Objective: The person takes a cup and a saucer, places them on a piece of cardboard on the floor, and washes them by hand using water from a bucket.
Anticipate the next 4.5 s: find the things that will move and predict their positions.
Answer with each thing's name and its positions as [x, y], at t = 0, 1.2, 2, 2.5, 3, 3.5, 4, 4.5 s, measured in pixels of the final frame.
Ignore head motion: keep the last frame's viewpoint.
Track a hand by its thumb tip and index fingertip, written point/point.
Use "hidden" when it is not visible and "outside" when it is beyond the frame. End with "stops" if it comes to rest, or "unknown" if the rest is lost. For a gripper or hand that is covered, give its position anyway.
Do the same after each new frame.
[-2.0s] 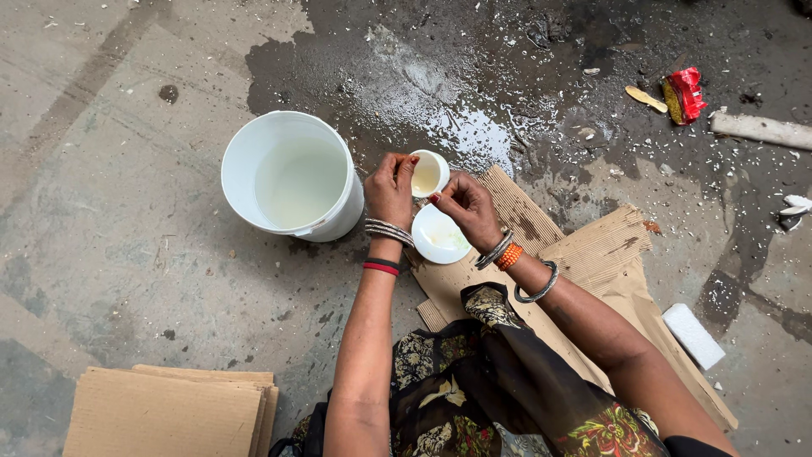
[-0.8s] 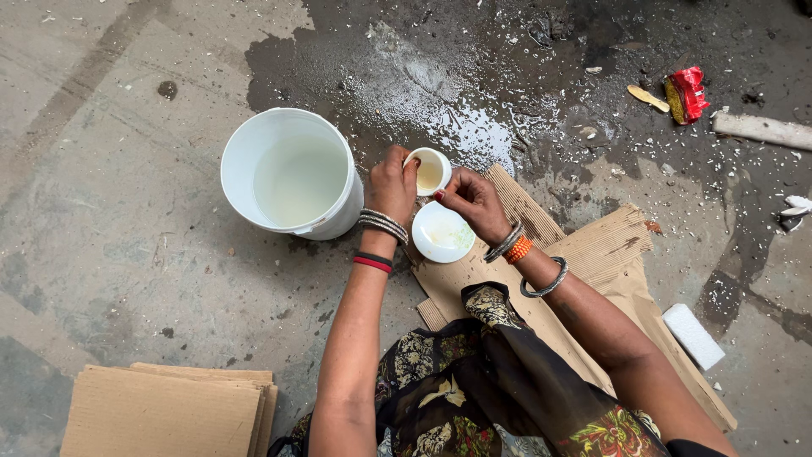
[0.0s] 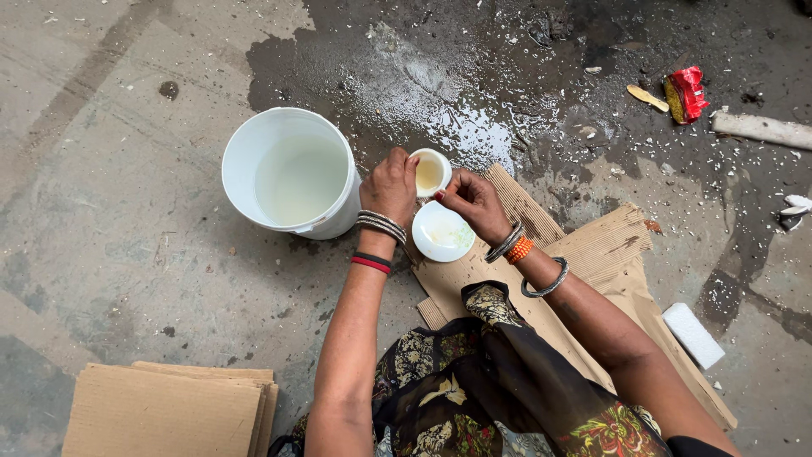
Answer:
small white cup: [430, 173] [431, 170] [447, 158] [447, 166] [442, 152] [453, 143] [453, 138] [451, 133]
left hand: [413, 159]/[404, 160] [440, 170]/[429, 155] [357, 132]/[364, 121] [310, 182]/[308, 180] [437, 130]/[448, 124] [308, 175]/[306, 190] [445, 139]/[448, 125] [418, 110]/[429, 112]
right hand: [442, 197]/[448, 197] [437, 203]/[444, 190] [473, 166]/[473, 172] [474, 170]/[468, 173] [468, 154]/[457, 157] [477, 149]/[469, 153] [473, 145]/[463, 149] [476, 143]/[471, 149]

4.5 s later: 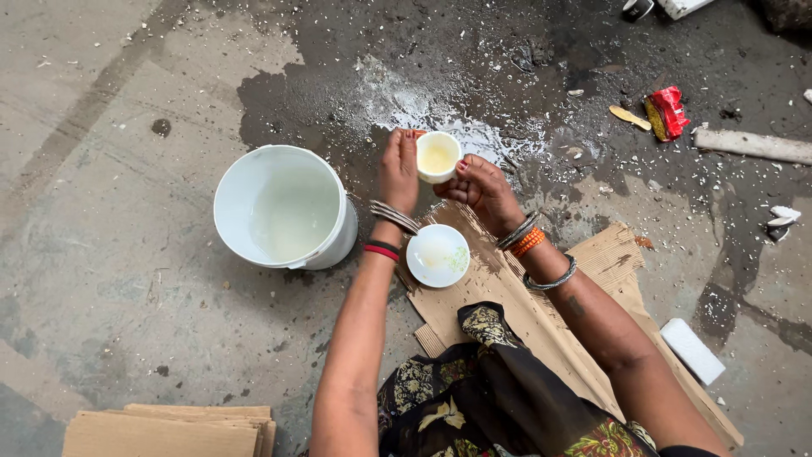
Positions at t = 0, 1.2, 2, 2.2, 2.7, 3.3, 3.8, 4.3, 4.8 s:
small white cup: [438, 156] [423, 188] [423, 172] [419, 181] [461, 139] [530, 128] [432, 167] [430, 172] [430, 176]
left hand: [404, 135]/[416, 136] [409, 188]/[428, 164] [419, 183]/[414, 159] [417, 188]/[411, 164] [396, 173]/[383, 164] [295, 196]/[287, 190] [414, 168]/[423, 178] [298, 184]/[303, 194] [354, 183]/[357, 202]
right hand: [462, 165]/[457, 170] [451, 183]/[450, 190] [450, 181]/[451, 185] [442, 196]/[446, 198] [476, 148]/[481, 152] [544, 133]/[547, 139] [453, 172]/[451, 176] [461, 176]/[459, 179] [459, 178]/[456, 183]

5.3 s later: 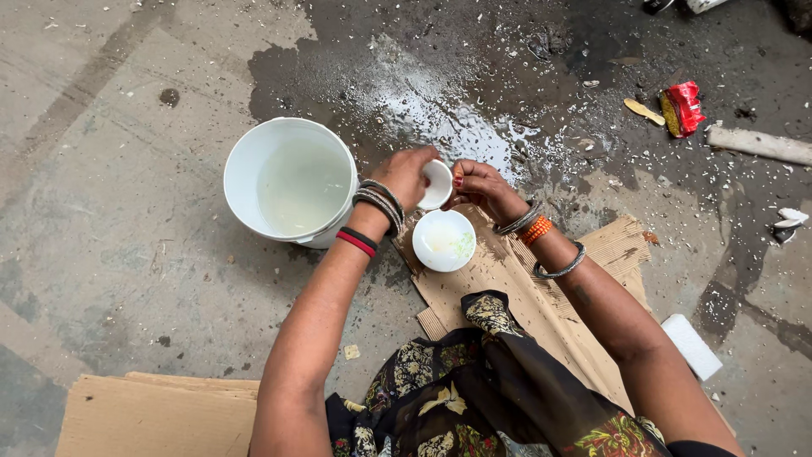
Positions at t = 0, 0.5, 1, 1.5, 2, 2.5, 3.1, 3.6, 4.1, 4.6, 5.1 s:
small white cup: [435, 184] [440, 183] [476, 122] [512, 125] [452, 169] [445, 158] [451, 112] [357, 125] [339, 158] [324, 187] [310, 213]
white saucer with green pattern: [444, 240] [444, 240] [444, 240] [444, 240] [444, 240] [444, 240] [444, 240] [444, 240] [438, 241] [437, 225] [429, 172]
left hand: [425, 179]/[436, 149] [430, 170]/[425, 168] [377, 155]/[382, 135] [324, 184]/[315, 170] [382, 155]/[381, 176] [442, 187]/[446, 176] [451, 103]/[442, 94] [360, 124]/[351, 124] [310, 185]/[308, 172] [342, 171]/[337, 179] [428, 144]/[424, 119]
right hand: [461, 177]/[457, 182] [463, 177]/[463, 183] [494, 130]/[497, 134] [531, 132]/[532, 137] [482, 174]/[476, 176] [474, 168]/[468, 172] [481, 146]/[469, 141] [466, 208]/[469, 199] [458, 234]/[466, 223] [463, 221]/[463, 215] [455, 176]/[450, 160]

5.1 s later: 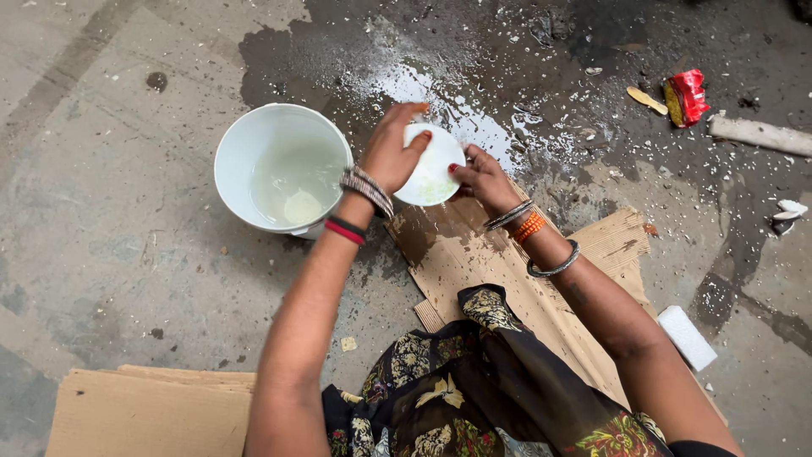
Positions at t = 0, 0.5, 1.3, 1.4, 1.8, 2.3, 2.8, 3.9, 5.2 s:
white saucer with green pattern: [428, 165] [427, 142] [430, 150] [425, 142] [421, 147] [417, 144] [419, 145] [521, 77] [453, 125]
left hand: [427, 136]/[422, 111] [393, 147]/[413, 137] [384, 148]/[404, 139] [377, 144]/[397, 136] [380, 142]/[393, 135] [377, 140]/[390, 129] [378, 139]/[389, 128] [317, 120]/[328, 121] [281, 161]/[288, 170]
right hand: [453, 170]/[448, 153] [447, 154]/[459, 106] [415, 182]/[402, 142] [415, 201]/[400, 160] [417, 193]/[419, 132] [432, 195]/[434, 131] [441, 205]/[440, 143] [540, 82]/[550, 51] [470, 142]/[471, 119]

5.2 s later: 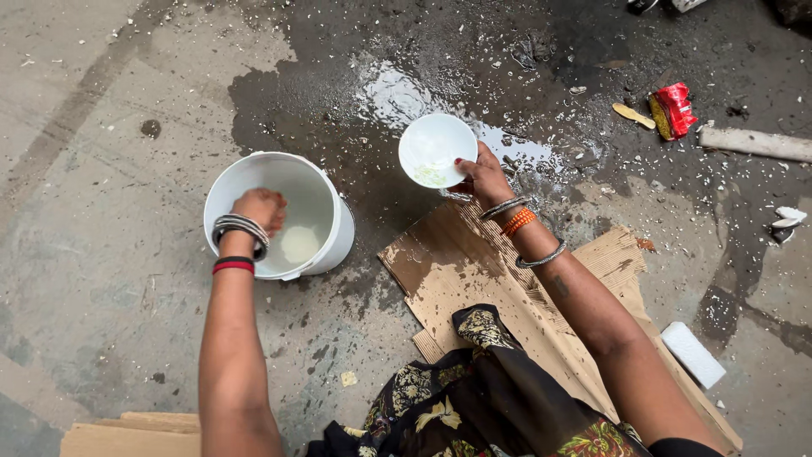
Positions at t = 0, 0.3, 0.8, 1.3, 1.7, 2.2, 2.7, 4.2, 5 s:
white saucer with green pattern: [438, 151] [440, 156] [422, 157] [418, 133] [417, 165] [417, 154] [405, 182] [430, 187] [412, 163]
left hand: [278, 193]/[286, 200] [321, 188]/[321, 207] [403, 132]/[387, 107] [403, 126]/[395, 127] [400, 139]/[396, 135] [408, 143]/[403, 138] [405, 159]/[399, 156] [289, 190]/[290, 191] [449, 202]/[444, 157]
right hand: [460, 163]/[459, 140] [461, 167]/[461, 147] [447, 153]/[443, 139] [450, 136]/[446, 135] [440, 143]/[444, 123] [442, 157]/[439, 154] [429, 167]/[431, 151] [464, 178]/[454, 181] [456, 168]/[440, 163]

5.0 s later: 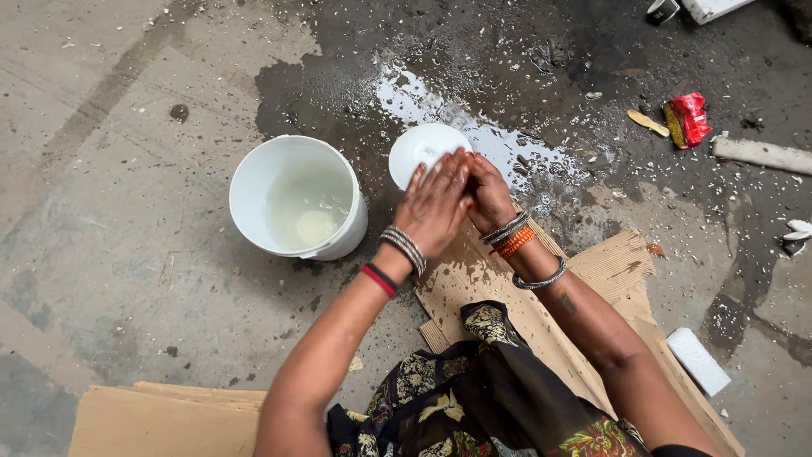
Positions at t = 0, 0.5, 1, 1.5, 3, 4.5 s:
white saucer with green pattern: [429, 157] [439, 142] [428, 152] [424, 162] [424, 185] [279, 200]
left hand: [465, 197]/[462, 152] [438, 144]/[420, 114] [392, 145]/[410, 130] [383, 151]/[408, 137] [424, 164]/[425, 155] [259, 208]/[252, 187]
right hand: [473, 165]/[457, 159] [454, 172]/[449, 171] [431, 208]/[437, 135] [434, 227]/[437, 149] [446, 164]/[452, 159] [357, 223]/[374, 223]

